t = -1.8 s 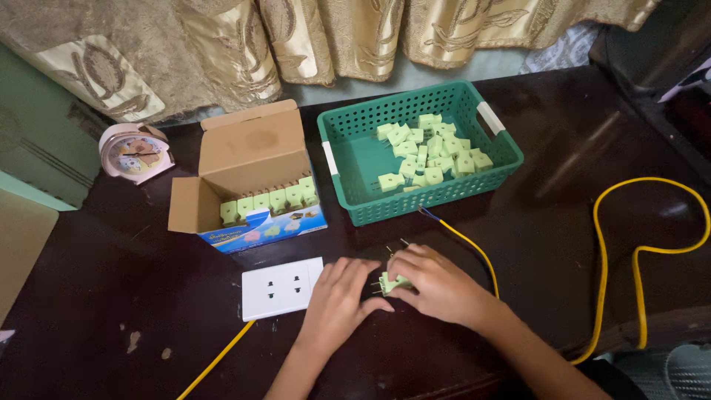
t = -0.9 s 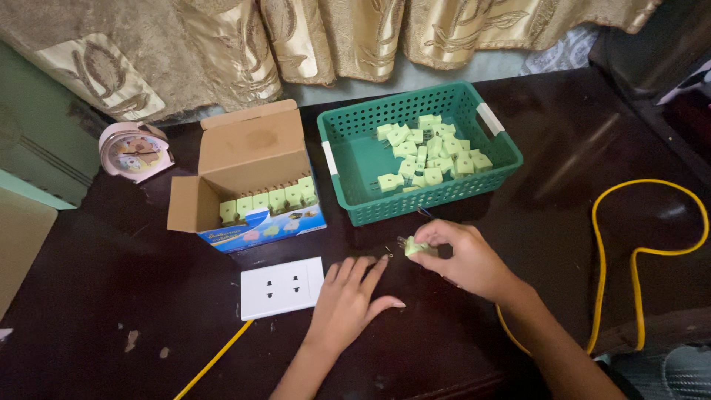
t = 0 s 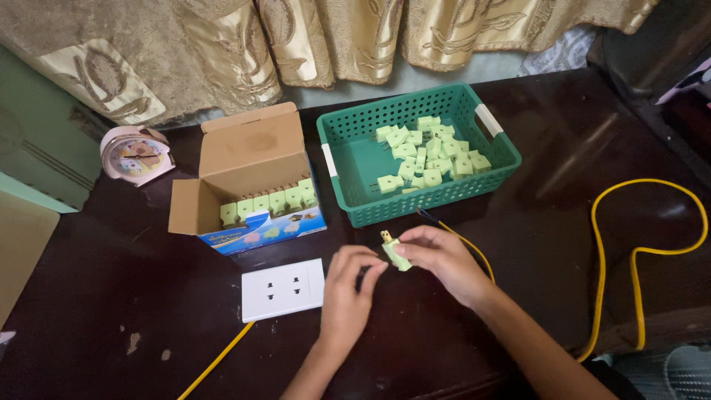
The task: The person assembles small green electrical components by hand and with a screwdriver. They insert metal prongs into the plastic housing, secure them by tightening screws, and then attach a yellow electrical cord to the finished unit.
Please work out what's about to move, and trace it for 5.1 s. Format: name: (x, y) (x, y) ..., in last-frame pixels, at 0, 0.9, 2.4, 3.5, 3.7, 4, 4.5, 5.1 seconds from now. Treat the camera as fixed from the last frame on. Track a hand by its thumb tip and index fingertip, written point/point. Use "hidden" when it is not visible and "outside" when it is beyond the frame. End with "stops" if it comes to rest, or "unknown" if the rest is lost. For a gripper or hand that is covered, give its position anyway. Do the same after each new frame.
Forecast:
light green two-pin plug: (397, 254) (390, 247) (357, 247) (371, 252) (370, 251) (357, 248) (351, 244) (353, 241)
red and yellow screwdriver: hidden hidden (458, 279) (458, 279) (443, 270) (422, 257) (402, 250) (397, 253)
left hand: (383, 266)/(381, 266) (385, 271)/(384, 244) (358, 254)/(361, 246) (362, 254)/(373, 252) (362, 253)/(376, 248) (354, 255)/(360, 247) (348, 253)/(352, 246) (355, 258)/(353, 244)
right hand: (397, 250)/(397, 242) (401, 240)/(383, 238) (385, 249)/(395, 246) (376, 251)/(375, 240) (392, 233)/(396, 227) (422, 269)/(434, 261) (387, 261)/(397, 256) (385, 260)/(383, 256)

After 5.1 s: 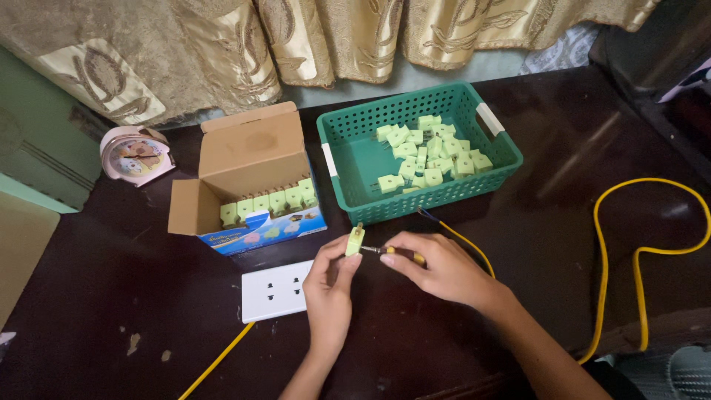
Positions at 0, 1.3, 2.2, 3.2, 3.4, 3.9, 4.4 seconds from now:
red and yellow screwdriver: (398, 253) (395, 260) (398, 257) (396, 258) (392, 256) (391, 271) (396, 275)
right hand: (386, 261)/(384, 256) (389, 243)/(375, 245) (377, 275)/(386, 251) (379, 271)/(395, 259) (379, 260)/(394, 265) (382, 251)/(387, 278) (381, 251)/(404, 284)

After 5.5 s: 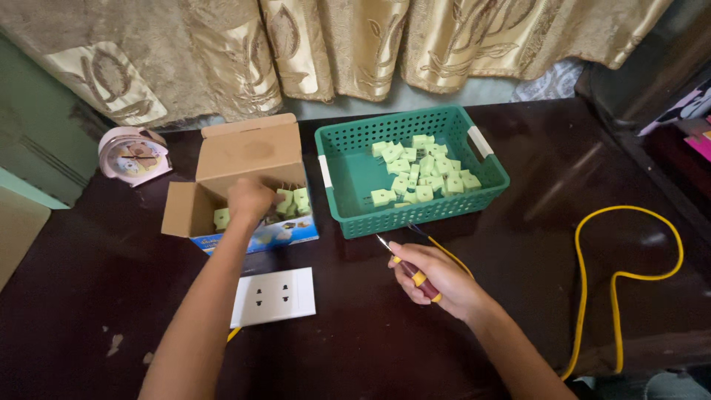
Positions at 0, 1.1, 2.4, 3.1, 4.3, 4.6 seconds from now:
light green two-pin plug: (382, 197) (383, 197) (377, 289) stops
red and yellow screwdriver: (409, 271) (410, 264) (409, 234) (394, 257) (380, 262) (381, 264)
left hand: (278, 198)/(276, 191) (368, 201)/(369, 194) (365, 302)/(377, 293) (381, 294)/(374, 275) stops
right hand: (391, 243)/(394, 264) (393, 239)/(394, 259) (408, 236)/(409, 227) (387, 248)/(383, 243) (381, 257)/(365, 246) (375, 259)/(383, 255)

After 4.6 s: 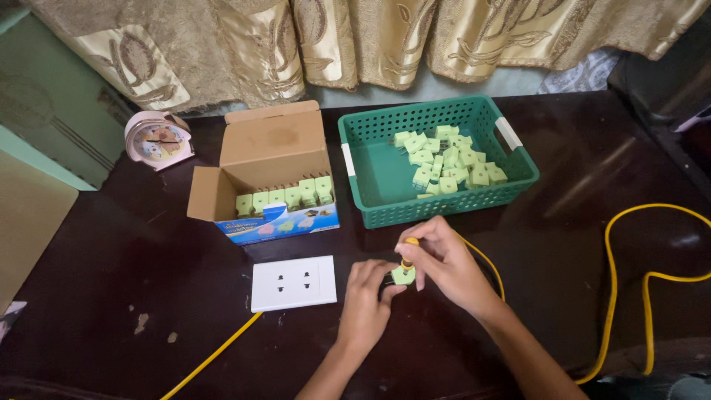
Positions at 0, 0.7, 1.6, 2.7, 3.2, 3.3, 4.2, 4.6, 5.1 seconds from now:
right hand: (403, 248)/(411, 244) (422, 231)/(401, 234) (418, 237)/(395, 225) (429, 224)/(410, 202) (414, 237)/(397, 236) (416, 237)/(395, 229) (417, 237)/(398, 220) (410, 245)/(416, 235) (418, 232)/(398, 219)

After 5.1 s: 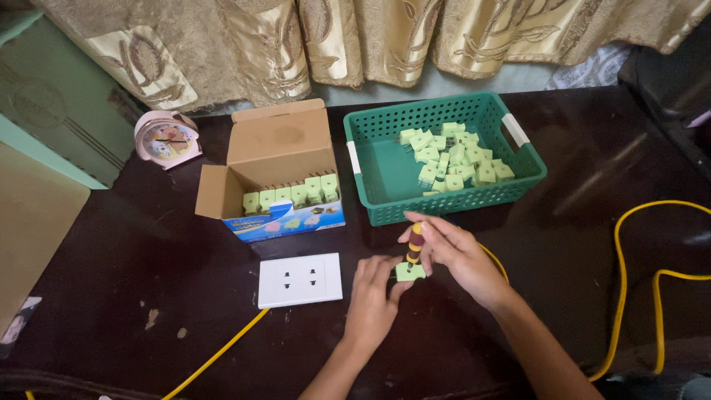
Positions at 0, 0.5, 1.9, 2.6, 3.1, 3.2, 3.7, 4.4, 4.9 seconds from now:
light green two-pin plug: (410, 271) (409, 271) (422, 289) (411, 272) stops
red and yellow screwdriver: (414, 244) (415, 244) (424, 241) (429, 227) (429, 228) (429, 227) (429, 227) (431, 224) (440, 222)
light green plug cover half: hidden hidden hidden (411, 269) (424, 295) (423, 297) (417, 297) stops
small metal screw: hidden hidden (409, 269) (406, 243) stops
left hand: (408, 283)/(402, 260) (408, 282)/(402, 260) (425, 302)/(401, 249) (412, 283)/(404, 262) (422, 286)/(416, 287) (421, 287)/(412, 288) (415, 280)/(409, 260) (423, 269)/(407, 243) (393, 271)/(390, 272)
right hand: (424, 229)/(404, 216) (418, 234)/(400, 221) (424, 228)/(421, 221) (431, 218)/(435, 216) (432, 218)/(436, 215) (432, 218)/(437, 216) (432, 218)/(434, 215) (436, 215)/(439, 211) (442, 226)/(445, 210)

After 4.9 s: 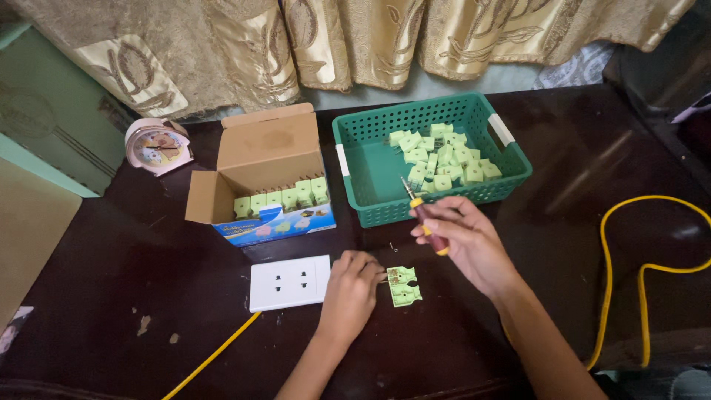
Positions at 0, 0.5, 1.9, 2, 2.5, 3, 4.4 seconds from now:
red and yellow screwdriver: (427, 222) (428, 236) (388, 264) (388, 264) (389, 263) (395, 262) (397, 254)
metal plug prong: (386, 273) (385, 271) (352, 249) (353, 250) (355, 251) (358, 255) (361, 256)
left hand: (383, 272)/(380, 273) (367, 278)/(377, 278) (348, 261)/(348, 249) (350, 262)/(350, 250) (352, 263)/(352, 252) (358, 266)/(358, 260) (360, 267)/(362, 263)
right hand: (428, 226)/(431, 210) (420, 220)/(403, 225) (377, 271)/(385, 284) (377, 268)/(384, 284) (378, 268)/(387, 283) (382, 274)/(390, 267) (388, 263)/(383, 248)

